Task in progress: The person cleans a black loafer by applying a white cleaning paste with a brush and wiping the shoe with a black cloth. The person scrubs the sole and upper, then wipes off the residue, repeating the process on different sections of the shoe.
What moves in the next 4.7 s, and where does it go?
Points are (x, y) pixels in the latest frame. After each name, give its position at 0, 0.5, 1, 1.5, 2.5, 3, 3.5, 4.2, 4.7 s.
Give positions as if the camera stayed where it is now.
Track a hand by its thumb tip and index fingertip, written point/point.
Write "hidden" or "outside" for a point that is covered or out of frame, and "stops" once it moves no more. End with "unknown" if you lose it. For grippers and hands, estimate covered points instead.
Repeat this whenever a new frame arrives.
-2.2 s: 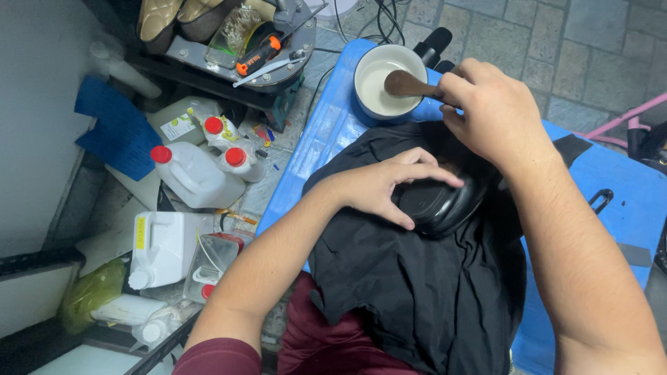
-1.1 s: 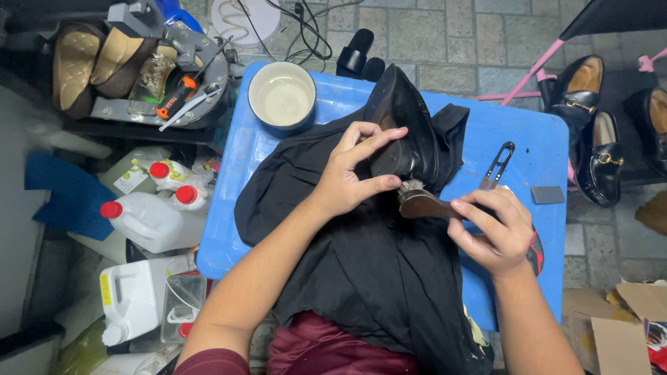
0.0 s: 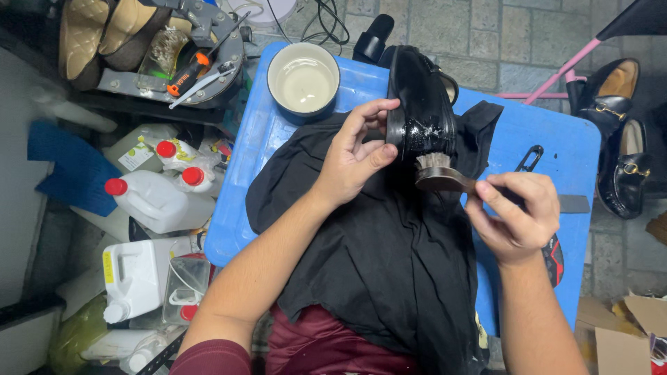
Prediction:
black loafer with gold buckle: (421, 108) (424, 111) (424, 123) (417, 120) (414, 117) (413, 118) (411, 130) (413, 143) (416, 139)
wooden-handled brush: (459, 182) (457, 189) (462, 189) (443, 199) (448, 164) (460, 156) (451, 175) (529, 179) (523, 210)
left hand: (394, 153)/(393, 105) (402, 156)/(398, 110) (399, 179)/(390, 94) (384, 169)/(376, 88) (380, 165)/(391, 112) (383, 169)/(394, 114) (374, 186)/(392, 136) (358, 202)/(384, 153) (359, 203)/(384, 154)
right hand: (467, 195)/(473, 187) (476, 192)/(481, 185) (476, 188)/(485, 174) (454, 203)/(460, 192) (459, 180)/(467, 167) (467, 177)/(477, 163) (452, 189)/(463, 176) (520, 201)/(534, 191) (537, 224)/(538, 217)

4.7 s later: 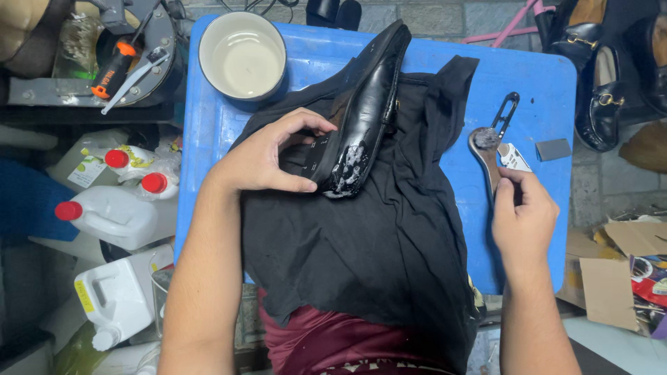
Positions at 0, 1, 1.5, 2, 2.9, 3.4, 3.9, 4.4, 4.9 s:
black loafer with gold buckle: (365, 109) (354, 94) (354, 90) (360, 79) (357, 85) (355, 84) (362, 76) (368, 81) (363, 87)
wooden-handled brush: (490, 167) (470, 190) stops
black cloth: (360, 221) (344, 216) (345, 215) (346, 217) stops
left hand: (314, 192)/(333, 131) (327, 179)/(339, 114) (342, 193)/(345, 123) (346, 148)/(340, 90) (355, 169)/(348, 104) (349, 175)/(346, 112) (338, 140)/(336, 89) (367, 169)/(353, 108) (368, 178)/(354, 114)
right hand: (506, 178)/(506, 170) (371, 183)/(363, 122) (379, 158)/(360, 126) (370, 170)/(361, 158) (368, 169)/(365, 141) (373, 159)/(370, 115) (361, 166)/(351, 162) (390, 161)/(390, 155) (389, 165)/(394, 121)

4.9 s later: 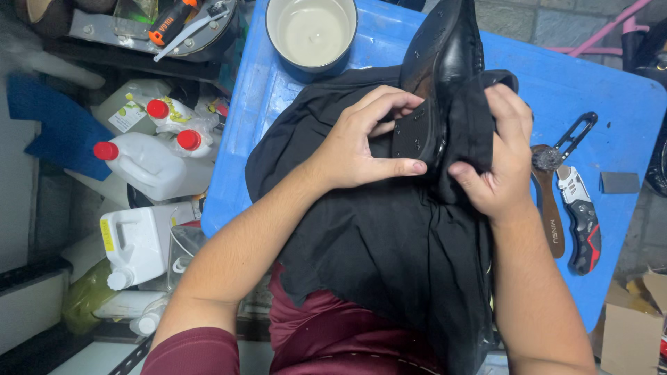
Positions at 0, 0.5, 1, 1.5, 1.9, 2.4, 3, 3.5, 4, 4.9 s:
black loafer with gold buckle: (440, 78) (413, 48) (434, 72) (420, 67) (439, 88) (443, 74) (427, 66) (411, 69) (400, 94) (383, 106)
black cloth: (380, 214) (386, 206) (384, 215) (382, 215) (380, 217) (383, 214) (376, 215) (366, 215) (361, 224) (372, 216)
large blue plastic lid: (430, 156) (430, 156) (430, 156) (430, 156) (430, 156) (430, 156) (430, 156) (430, 156) (430, 156) (413, 174)
left hand: (423, 172)/(421, 105) (370, 104)/(382, 63) (417, 158)/(410, 102) (424, 175)/(412, 113) (419, 191)/(423, 135) (384, 126)/(424, 119) (367, 98)/(410, 109) (362, 103)/(406, 108) (380, 128)/(391, 125) (221, 96)/(208, 102)
right hand: (445, 164)/(461, 120) (484, 153)/(516, 135) (467, 154)/(470, 110) (443, 181)/(446, 142) (476, 140)/(472, 109) (426, 172)/(423, 159) (393, 193)/(397, 174) (388, 179)/(397, 171) (419, 167)/(442, 135) (611, 200)/(600, 194)

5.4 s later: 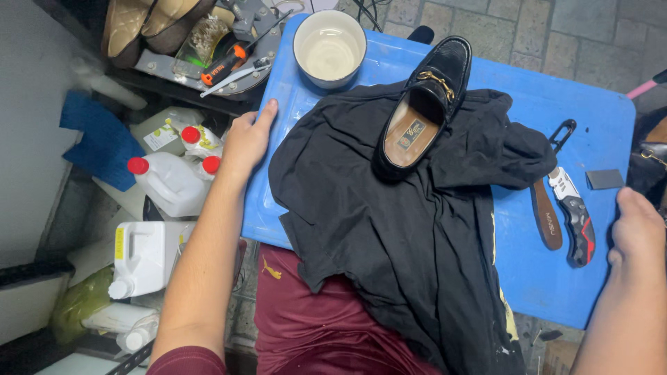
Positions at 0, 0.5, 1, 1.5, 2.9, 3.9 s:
black loafer with gold buckle: (423, 107) (423, 107) (475, 119) (462, 114) (428, 161) (433, 163)
black cloth: (401, 214) (401, 214) (401, 214) (401, 214) (415, 222) (416, 221)
left hand: (272, 104)/(264, 118) (393, 183)/(360, 124) (413, 188)/(446, 134) (431, 194)/(416, 107) (400, 213)/(394, 138) (408, 222)/(407, 152)
right hand: (627, 197)/(619, 194) (557, 178)/(574, 156) (453, 185)/(448, 166) (449, 184)/(450, 176) (434, 189)/(438, 152) (441, 184)/(435, 169)

